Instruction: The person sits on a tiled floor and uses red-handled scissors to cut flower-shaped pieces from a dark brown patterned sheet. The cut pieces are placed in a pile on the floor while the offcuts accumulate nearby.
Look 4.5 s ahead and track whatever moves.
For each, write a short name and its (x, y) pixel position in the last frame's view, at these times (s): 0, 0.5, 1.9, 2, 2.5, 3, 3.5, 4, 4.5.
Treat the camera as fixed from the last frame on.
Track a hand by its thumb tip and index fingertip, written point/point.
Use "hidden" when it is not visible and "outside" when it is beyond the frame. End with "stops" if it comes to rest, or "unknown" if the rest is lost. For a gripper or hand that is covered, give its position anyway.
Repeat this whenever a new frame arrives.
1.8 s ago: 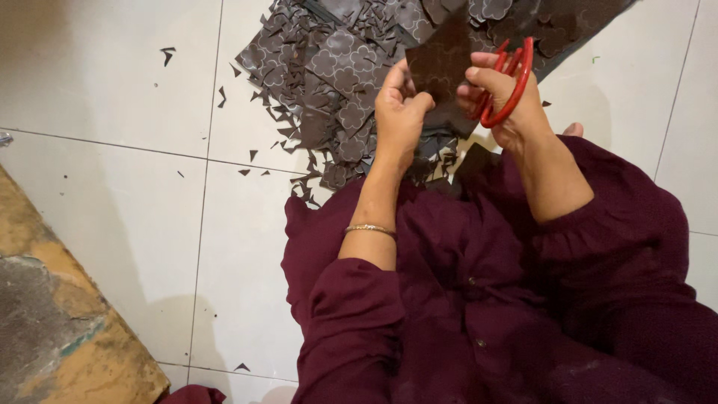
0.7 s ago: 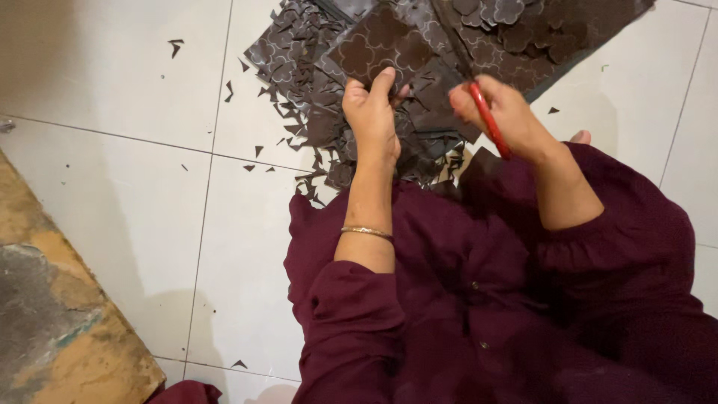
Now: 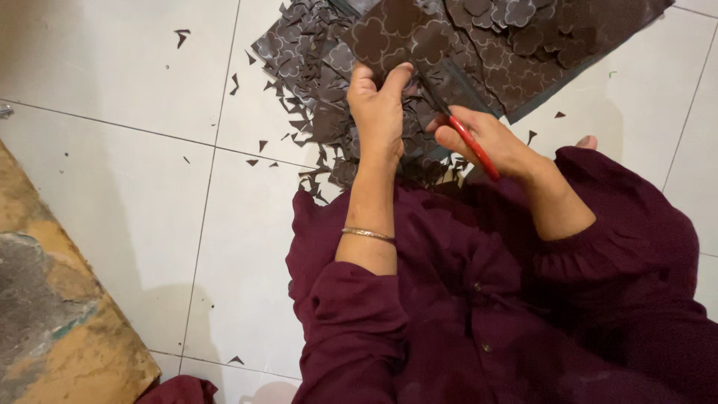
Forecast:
red-handled scissors: (445, 113) (448, 112) (449, 111) (450, 111) (451, 111) (449, 108) (451, 107) (452, 108) (458, 106)
small brown flower-patterned piece: (399, 39) (401, 39) (402, 38) (407, 40) (407, 41) (411, 43) (414, 43) (408, 46) (412, 49)
left hand: (405, 64)/(394, 51) (412, 67)/(396, 44) (413, 67)/(394, 40) (416, 67)/(398, 41) (418, 67)/(402, 45) (423, 68)/(406, 50) (426, 71)/(407, 55) (415, 63)/(399, 40) (419, 69)/(387, 10)
right hand: (439, 135)/(437, 130) (448, 128)/(434, 137) (453, 124)/(445, 146) (453, 123)/(440, 145) (455, 119)/(449, 147) (452, 114)/(446, 144) (458, 113)/(447, 142) (460, 120)/(453, 143) (471, 126)/(463, 143)

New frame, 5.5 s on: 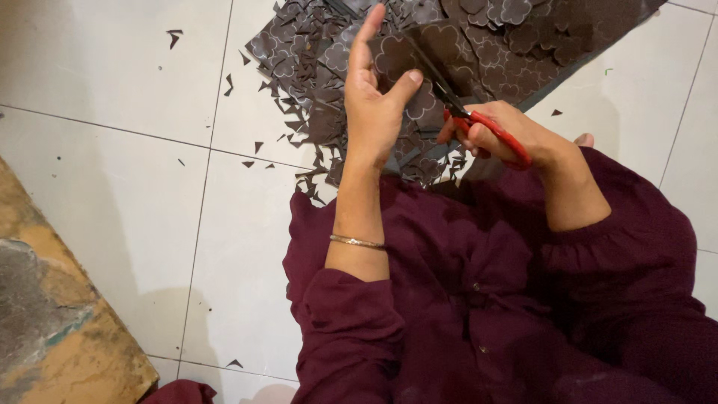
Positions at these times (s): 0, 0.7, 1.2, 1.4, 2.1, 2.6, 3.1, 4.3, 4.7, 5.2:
small brown flower-patterned piece: (420, 65) (427, 66) (429, 70) (430, 70) (426, 70) (423, 70) (425, 68) (424, 66) (422, 68) (407, 79)
left hand: (418, 74)/(380, 6) (429, 77)/(387, 5) (419, 69)/(383, 9) (420, 70)/(385, 10) (415, 69)/(377, 11) (409, 67)/(370, 20) (412, 65)/(371, 19) (415, 66)/(372, 30) (414, 67)/(370, 27) (404, 65)/(364, 28)
right hand: (467, 133)/(448, 144) (479, 122)/(445, 147) (465, 119)/(436, 146) (479, 120)/(437, 147) (467, 118)/(431, 152) (467, 117)/(432, 150) (463, 115)/(429, 151) (470, 120)/(455, 155) (469, 115)/(438, 151) (474, 105)/(449, 149)

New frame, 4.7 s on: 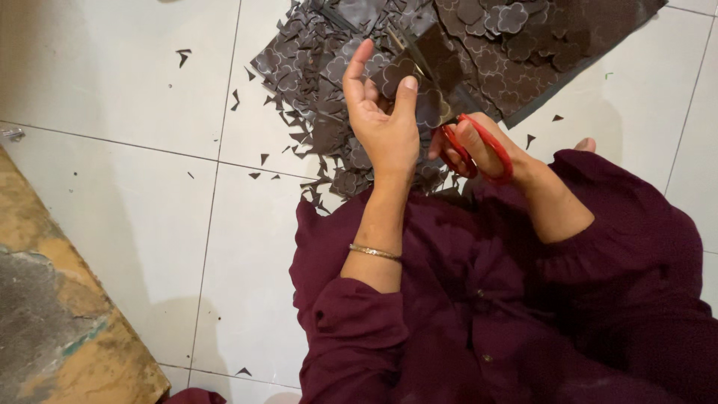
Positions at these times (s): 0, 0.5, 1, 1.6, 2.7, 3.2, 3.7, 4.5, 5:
red-handled scissors: (453, 118) (451, 111) (457, 117) (457, 111) (474, 112) (470, 113) (455, 117) (529, 60) (463, 92)
small brown flower-patterned piece: (420, 81) (405, 91) (406, 93) (416, 95) (414, 92) (410, 89) (404, 88) (455, 72) (374, 70)
left hand: (412, 80)/(369, 43) (403, 78)/(363, 44) (407, 80)/(401, 71) (422, 81)/(422, 79) (421, 83)/(420, 85) (415, 79)/(414, 83) (411, 78)/(411, 79) (427, 83)/(423, 42) (406, 75)/(405, 72)
right hand: (466, 124)/(438, 160) (471, 115)/(450, 157) (451, 148)/(436, 134) (460, 137)/(441, 137) (503, 131)/(469, 154) (493, 129)/(472, 157) (476, 127)/(453, 160) (491, 81)/(493, 99) (441, 116)/(436, 108)

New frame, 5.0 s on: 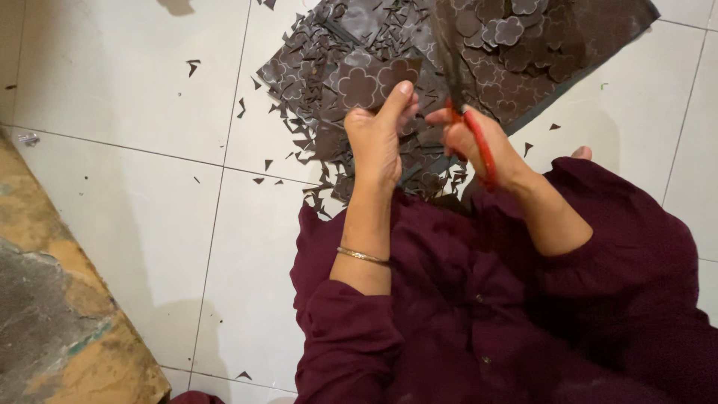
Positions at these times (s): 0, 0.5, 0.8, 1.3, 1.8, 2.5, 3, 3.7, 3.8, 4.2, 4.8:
red-handled scissors: (460, 103) (446, 120) (448, 124) (450, 125) (452, 124) (477, 93) (523, 72) (505, 76) (507, 75) (490, 82) (443, 123)
small brown flower-patterned piece: (375, 82) (381, 83) (379, 81) (383, 81) (381, 81) (415, 86) (463, 109) (453, 102) (454, 101) (423, 66) (406, 58)
left hand: (405, 87)/(404, 84) (414, 92)/(413, 86) (415, 88)/(400, 68) (421, 88)/(405, 65) (421, 88)/(402, 64) (410, 88)/(424, 72) (439, 112)/(447, 108) (440, 109)/(440, 104) (438, 102)/(440, 101) (408, 87)/(403, 74) (405, 86)/(394, 76)
right hand: (439, 126)/(435, 119) (446, 150)/(429, 134) (446, 146)/(444, 156) (474, 144)/(429, 154) (476, 138)/(447, 162) (457, 118)/(453, 122) (488, 105)/(494, 95) (476, 106)/(486, 106) (478, 105)/(489, 112) (476, 101)/(457, 105) (443, 152)/(423, 141)

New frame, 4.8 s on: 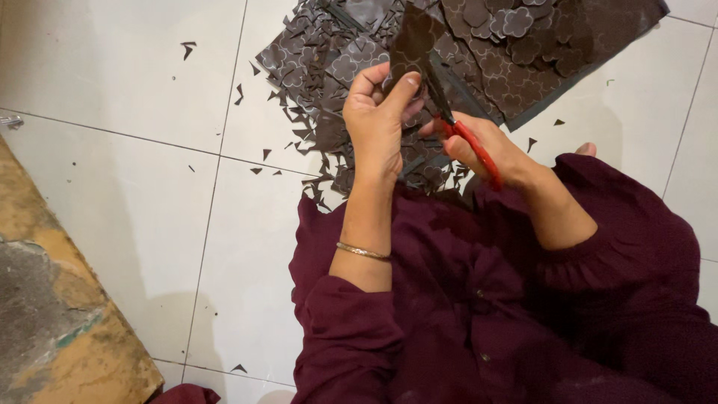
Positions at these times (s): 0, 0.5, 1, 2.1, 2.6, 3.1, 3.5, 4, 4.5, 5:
red-handled scissors: (449, 117) (452, 116) (461, 117) (468, 116) (473, 115) (472, 118) (465, 122) (466, 123) (473, 105) (460, 115)
small brown flower-patterned piece: (413, 48) (423, 50) (428, 53) (431, 59) (431, 61) (427, 66) (416, 77) (402, 91) (399, 92) (416, 89)
left hand: (412, 77)/(400, 67) (422, 79)/(411, 68) (426, 82)/(416, 68) (429, 83)/(418, 68) (427, 85)/(414, 66) (422, 87)/(408, 65) (419, 90)/(410, 74) (413, 95)/(406, 79) (407, 91)/(404, 82) (429, 98)/(427, 94)
right hand: (449, 146)/(427, 135) (471, 142)/(431, 135) (486, 143)/(444, 141) (510, 140)/(460, 151) (509, 139)/(469, 152) (498, 134)/(475, 154) (495, 135)/(466, 161) (492, 131)/(476, 164) (485, 122)/(451, 130) (461, 146)/(442, 136)

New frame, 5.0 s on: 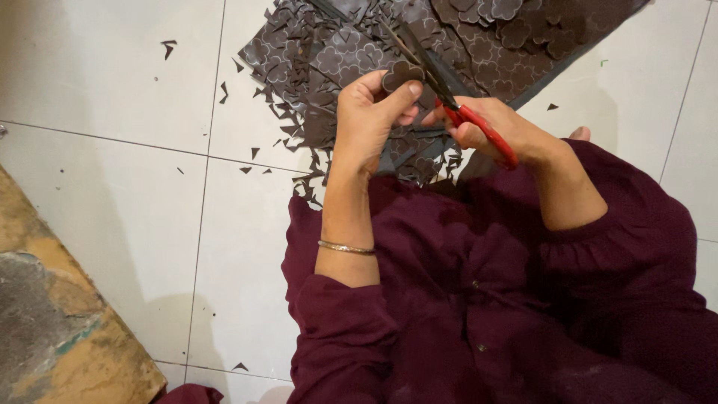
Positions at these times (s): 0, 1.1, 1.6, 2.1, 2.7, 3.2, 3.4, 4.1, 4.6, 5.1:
red-handled scissors: (450, 103) (448, 111) (450, 112) (449, 114) (474, 69) (451, 81) (440, 99) (442, 107) stops
small brown flower-patterned piece: (403, 77) (400, 79) (399, 80) (400, 82) (429, 89) (406, 75) (397, 67) stops
left hand: (417, 86)/(415, 82) (415, 85)/(412, 86) (413, 86)/(409, 91) (412, 87)/(408, 94) (415, 81)/(427, 85) (413, 77)/(408, 72) (402, 70)/(396, 66) stops
right hand: (452, 136)/(433, 125) (482, 128)/(434, 149) (491, 120)/(447, 155) (491, 132)/(435, 151) (443, 105)/(453, 115) (447, 100)/(429, 100) (442, 119)/(423, 122) (458, 119)/(423, 140) (472, 114)/(434, 150) (477, 114)/(418, 148)

